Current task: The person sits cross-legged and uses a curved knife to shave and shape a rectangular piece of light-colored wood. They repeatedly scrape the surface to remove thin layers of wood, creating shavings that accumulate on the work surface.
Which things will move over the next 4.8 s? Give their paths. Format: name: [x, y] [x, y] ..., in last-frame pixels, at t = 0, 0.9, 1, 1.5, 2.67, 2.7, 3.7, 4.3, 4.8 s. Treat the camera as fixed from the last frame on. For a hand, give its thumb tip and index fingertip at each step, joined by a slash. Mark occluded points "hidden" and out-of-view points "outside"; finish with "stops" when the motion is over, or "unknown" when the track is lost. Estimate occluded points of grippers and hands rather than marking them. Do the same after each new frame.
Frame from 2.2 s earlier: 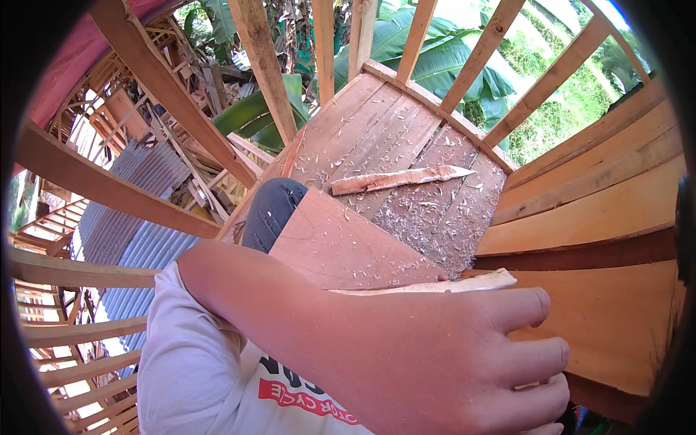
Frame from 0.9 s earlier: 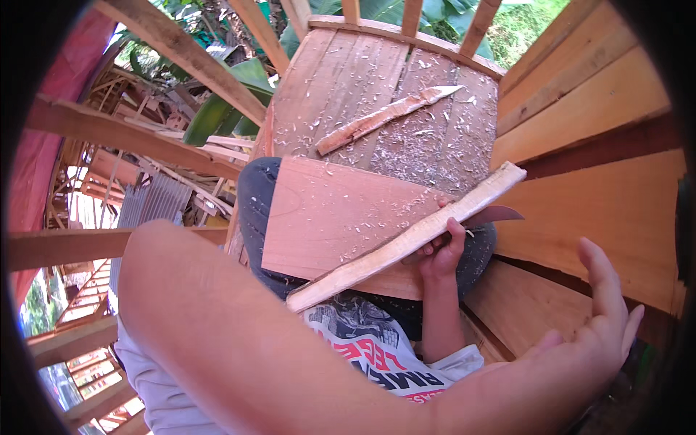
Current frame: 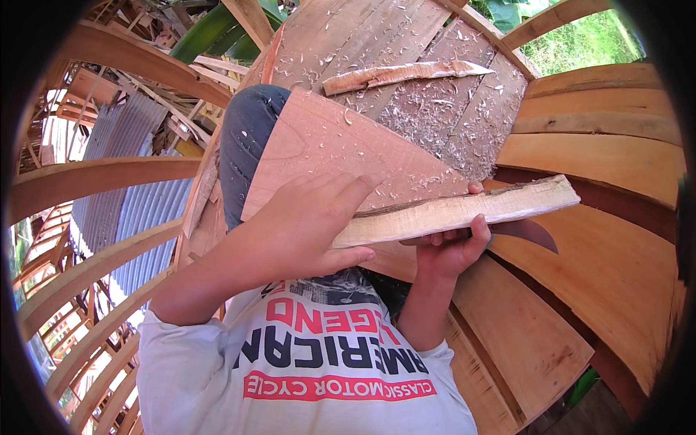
long pale wood slat with bark edge: [419, 220] [426, 175] [427, 175] [413, 193] [408, 193] [403, 186] [412, 165] [396, 171] [408, 172]
curved knife: [511, 229] [431, 206] [431, 205] [527, 163] [500, 195] [481, 196] [426, 193] [468, 185] [451, 185]
left hand: [362, 242]/[373, 185] [374, 238]/[378, 211] [369, 239]/[376, 208] [347, 259]/[349, 231] [326, 258]/[326, 230] [327, 254]/[326, 225] [325, 250]/[330, 214] [313, 260]/[319, 241] [301, 274]/[316, 255]
right hand: [485, 211]/[470, 182] [412, 211]/[438, 221] [411, 211]/[447, 222] [503, 174]/[503, 202] [486, 194]/[487, 221] [468, 199]/[474, 224] [412, 200]/[455, 221] [465, 190]/[470, 215] [436, 193]/[478, 217]

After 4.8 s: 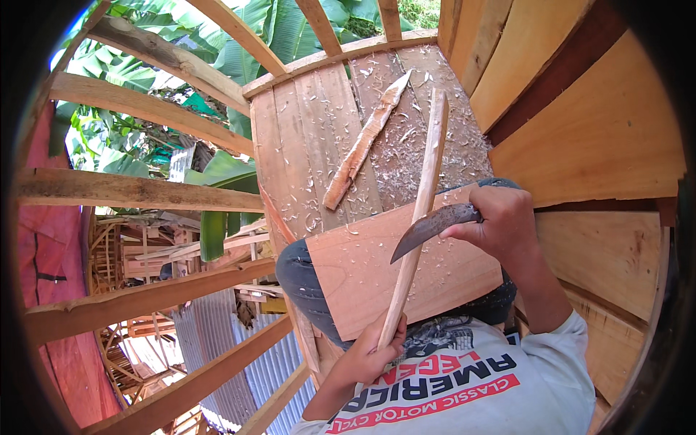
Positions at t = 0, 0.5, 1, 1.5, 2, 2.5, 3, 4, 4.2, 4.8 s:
long pale wood slat with bark edge: [418, 228] [421, 240] [419, 250] [411, 252] [433, 257] [410, 251] [420, 242] [416, 259] [421, 257] [421, 269]
curved knife: [444, 219] [493, 125] [451, 187] [424, 209] [469, 163] [438, 229] [478, 153] [448, 218] [431, 258] [456, 190]
left hand: [400, 351]/[403, 332] [401, 363]/[405, 345] [397, 364]/[404, 346] [398, 362]/[399, 344] [403, 365]/[406, 348] [393, 352]/[395, 331] [379, 342]/[383, 323] [371, 354]/[375, 336] [373, 352]/[382, 329] [377, 362]/[385, 343]
right hand: [437, 237]/[483, 216] [487, 148]/[512, 162] [443, 206]/[488, 199] [425, 224]/[471, 215] [453, 208]/[487, 205] [449, 240]/[471, 235] [475, 212]/[479, 202] [460, 209]/[487, 210] [450, 229]/[478, 224] [472, 176]/[495, 187]

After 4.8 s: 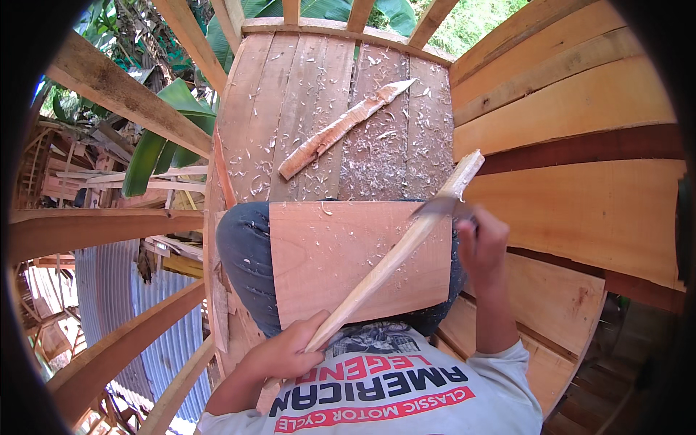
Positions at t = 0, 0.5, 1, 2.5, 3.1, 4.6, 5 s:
long pale wood slat with bark edge: [383, 270] [390, 268] [380, 266] [361, 224] [367, 223] [345, 290] [347, 290]
curved knife: [448, 207] [494, 214] [419, 254] [406, 233] [441, 210] [392, 254] [366, 295]
left hand: [320, 357]/[329, 338] [324, 356]/[338, 341] [324, 358]/[334, 341] [295, 320]/[289, 293] [294, 314]/[287, 285] [321, 372]/[286, 359] [322, 372]/[293, 353]
right hand: [473, 201]/[480, 217] [483, 227]/[475, 245] [438, 254]/[455, 258] [422, 240]/[442, 245] [446, 223]/[462, 229] [407, 256]/[434, 255] [383, 297]/[413, 293]

